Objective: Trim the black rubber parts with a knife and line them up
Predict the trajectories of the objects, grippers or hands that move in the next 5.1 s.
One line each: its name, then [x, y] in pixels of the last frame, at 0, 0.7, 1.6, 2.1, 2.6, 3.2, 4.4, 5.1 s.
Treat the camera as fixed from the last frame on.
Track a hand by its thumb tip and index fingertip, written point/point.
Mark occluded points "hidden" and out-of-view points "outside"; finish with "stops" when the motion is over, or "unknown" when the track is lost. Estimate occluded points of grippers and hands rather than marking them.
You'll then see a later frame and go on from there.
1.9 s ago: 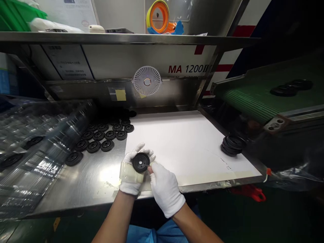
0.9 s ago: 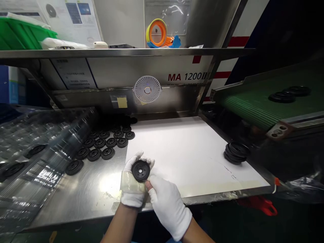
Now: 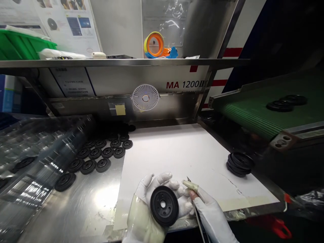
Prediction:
black rubber wheel: [164, 205] [154, 219] [156, 231] [156, 231] [156, 232] [155, 228] [151, 211] [150, 211]
slim utility knife: [197, 213] [177, 196] [169, 202] [177, 211] [177, 205] [177, 197] [194, 195] [196, 203]
left hand: [153, 174]/[167, 176] [151, 190]/[168, 200] [156, 198]/[172, 220] [157, 198]/[171, 220] [156, 200]/[171, 221] [155, 197]/[167, 215] [143, 188]/[161, 186] [144, 191]/[162, 193]
right hand: [190, 190]/[184, 182] [183, 196]/[173, 196] [182, 193]/[165, 202] [188, 204]/[174, 216] unknown

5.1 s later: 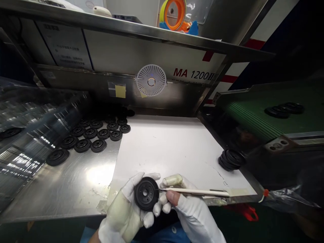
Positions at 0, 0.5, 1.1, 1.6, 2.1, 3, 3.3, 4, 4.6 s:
black rubber wheel: [146, 193] [142, 194] [142, 196] [145, 199] [145, 198] [145, 195] [145, 189] [146, 194] [147, 200]
slim utility knife: [195, 192] [182, 191] [180, 191] [178, 189] [179, 190] [179, 187] [182, 189] [182, 195] [178, 187]
left hand: [142, 175]/[159, 178] [139, 173]/[157, 182] [138, 174]/[157, 188] [140, 176]/[159, 194] [140, 176]/[158, 196] [141, 177]/[157, 186] [149, 189]/[148, 179] [155, 195]/[153, 187] [158, 203]/[163, 204]
right hand: [169, 190]/[165, 189] [157, 186]/[156, 204] [154, 189]/[156, 205] [156, 188]/[157, 203] [154, 189]/[157, 207] [161, 184]/[161, 196] [168, 183]/[168, 187] [162, 190]/[163, 197] [159, 193]/[161, 197]

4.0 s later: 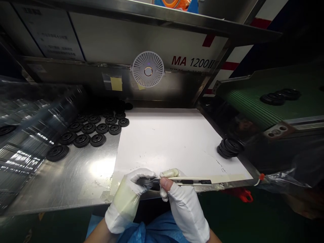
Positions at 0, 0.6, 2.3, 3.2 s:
black rubber wheel: [147, 183] [148, 188] hidden [63, 174]
slim utility knife: [182, 182] [178, 175] [322, 168] outside
left hand: [156, 183]/[154, 176] [159, 190]/[164, 191] unknown
right hand: [163, 178]/[164, 185] [160, 181]/[162, 185] [272, 151]/[251, 142] outside

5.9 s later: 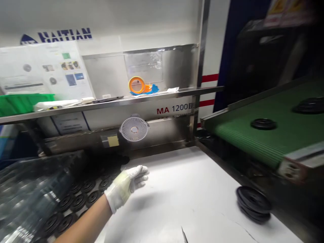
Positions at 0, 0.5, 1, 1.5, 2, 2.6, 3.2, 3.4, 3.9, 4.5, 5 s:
left hand: [141, 168]/[147, 170] [192, 197]/[194, 196] [160, 192]/[179, 196] [154, 240]/[171, 237] outside outside/[122, 233] outside/[119, 242] outside/[117, 242] outside/[116, 242] outside/[113, 241] outside/[126, 232]

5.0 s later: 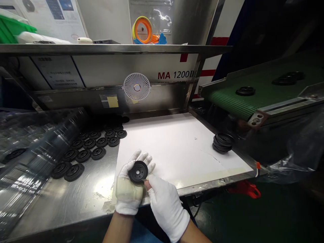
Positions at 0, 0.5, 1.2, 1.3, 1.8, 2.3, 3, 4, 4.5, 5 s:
left hand: [135, 162]/[137, 152] [134, 159]/[135, 155] [136, 158]/[137, 155] [135, 158]/[135, 155] [136, 159]/[136, 153] [137, 159]/[135, 153] [137, 163]/[140, 154] [133, 161]/[131, 156] [134, 162]/[135, 158] [135, 162]/[135, 156]
right hand: [149, 183]/[149, 190] [151, 182]/[149, 186] [150, 185]/[147, 188] [149, 187]/[146, 192] [149, 185]/[147, 191] [149, 186]/[147, 192] [150, 186]/[148, 191] [147, 189]/[146, 196] [149, 186]/[147, 190] [150, 185]/[148, 191]

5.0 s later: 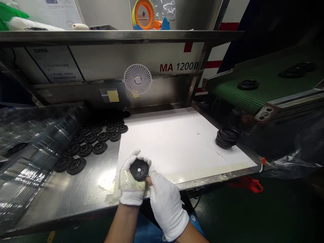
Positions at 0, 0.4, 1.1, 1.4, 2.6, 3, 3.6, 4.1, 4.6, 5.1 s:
black rubber wheel: [139, 169] [140, 170] [144, 177] [147, 181] [152, 175] [148, 182] [150, 188] [146, 185] [154, 183] [156, 181]
slim utility knife: [148, 176] [151, 174] [169, 170] [182, 171] [182, 166] [177, 172] [171, 181] [178, 173] [174, 178] [201, 161]
left hand: [137, 156]/[137, 151] [137, 157]/[140, 151] [146, 162]/[148, 154] [145, 186]/[151, 156] [145, 167]/[147, 156] [145, 165]/[153, 166] [148, 168]/[158, 174] [145, 167]/[152, 171] [144, 165]/[161, 164] [151, 172]/[164, 161]
right hand: [152, 179]/[150, 184] [154, 178]/[151, 183] [166, 171]/[167, 174] [163, 170]/[169, 175] [182, 167]/[174, 158] [177, 175]/[171, 170] [171, 180]/[173, 188] [173, 173]/[171, 177] [169, 178]/[172, 191] [189, 162]/[189, 157]

